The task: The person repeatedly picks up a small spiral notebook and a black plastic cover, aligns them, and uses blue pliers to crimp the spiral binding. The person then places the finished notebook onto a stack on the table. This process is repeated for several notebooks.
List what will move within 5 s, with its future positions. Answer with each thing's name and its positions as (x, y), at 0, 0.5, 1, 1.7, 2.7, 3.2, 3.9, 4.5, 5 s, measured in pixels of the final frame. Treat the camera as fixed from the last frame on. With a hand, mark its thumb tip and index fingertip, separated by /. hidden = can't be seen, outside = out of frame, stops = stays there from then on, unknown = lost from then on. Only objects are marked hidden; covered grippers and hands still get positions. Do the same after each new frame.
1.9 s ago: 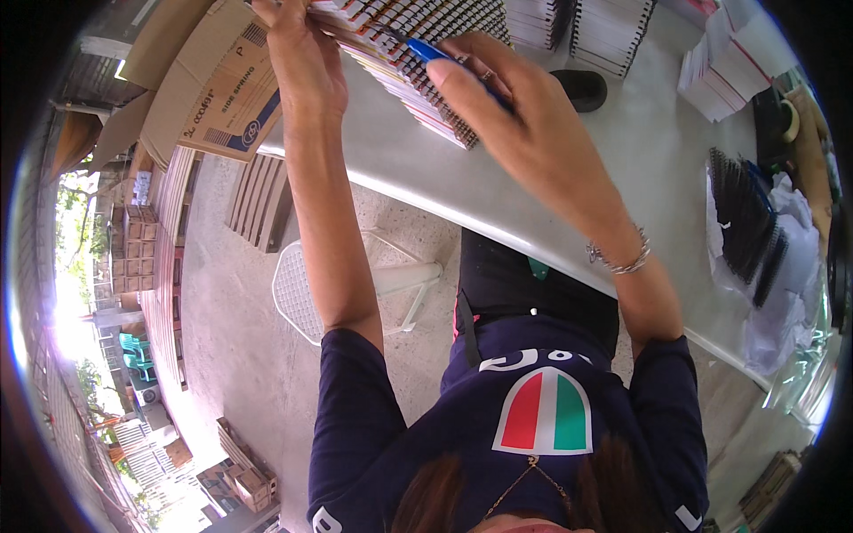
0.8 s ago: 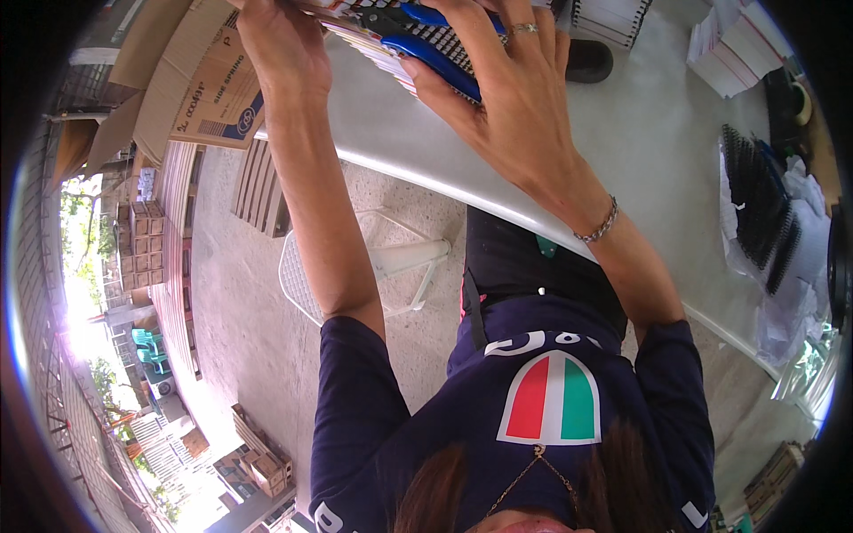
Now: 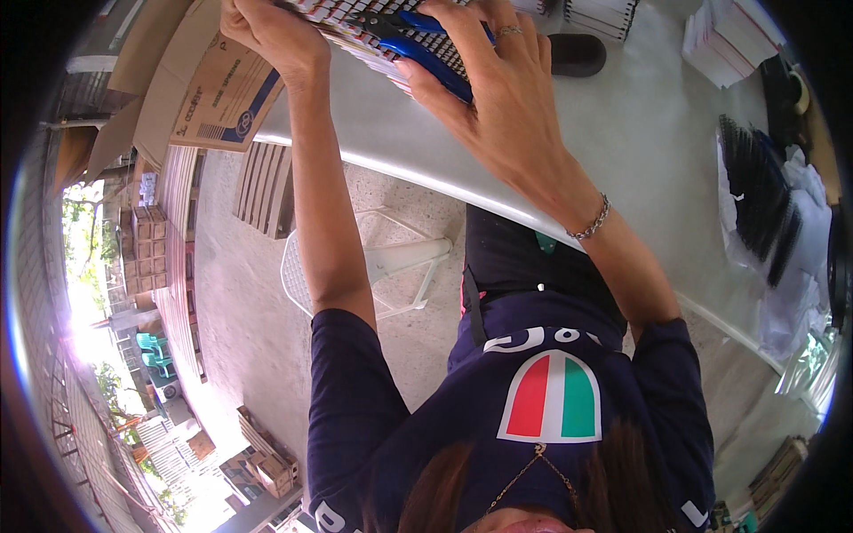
blue-handled pliers: (417, 44) (418, 45) (429, 45) (437, 58) (435, 67) (447, 66) (441, 68) (449, 75) (461, 79)
right hand: (410, 81)/(434, 7) (404, 82)/(422, 6) (413, 81)/(438, 14) (427, 89)/(449, 19) (430, 96)/(454, 33) (435, 100)/(457, 36) (437, 104)/(460, 43) (439, 99)/(462, 46) (446, 100)/(462, 65)

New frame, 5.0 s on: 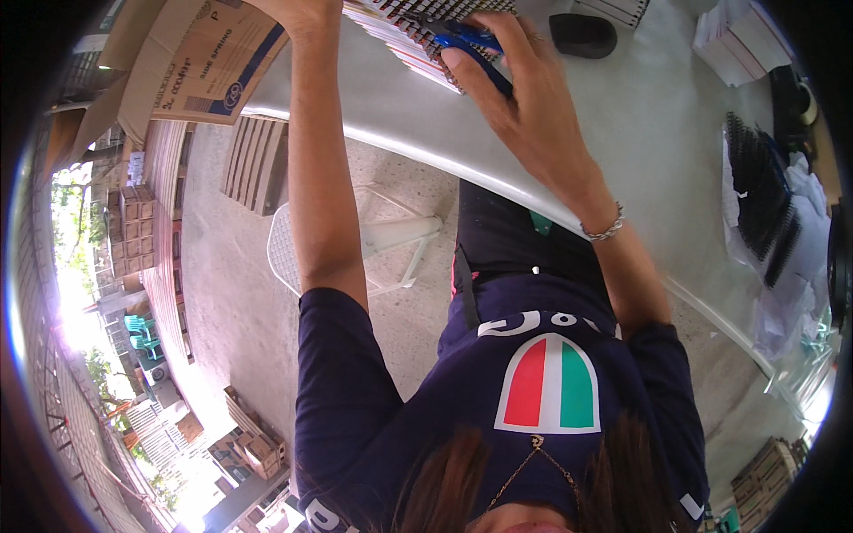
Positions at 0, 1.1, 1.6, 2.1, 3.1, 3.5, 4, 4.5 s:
blue-handled pliers: (467, 48) (463, 70) (468, 66) (481, 67) (467, 90) (482, 79) (490, 86) (471, 103)
right hand: (449, 67)/(467, 34) (456, 61)/(456, 62) (448, 76)/(464, 49) (461, 85)/(485, 42) (460, 89)/(472, 67) (465, 96)/(490, 57) (473, 102)/(496, 63) (470, 83)/(465, 101)

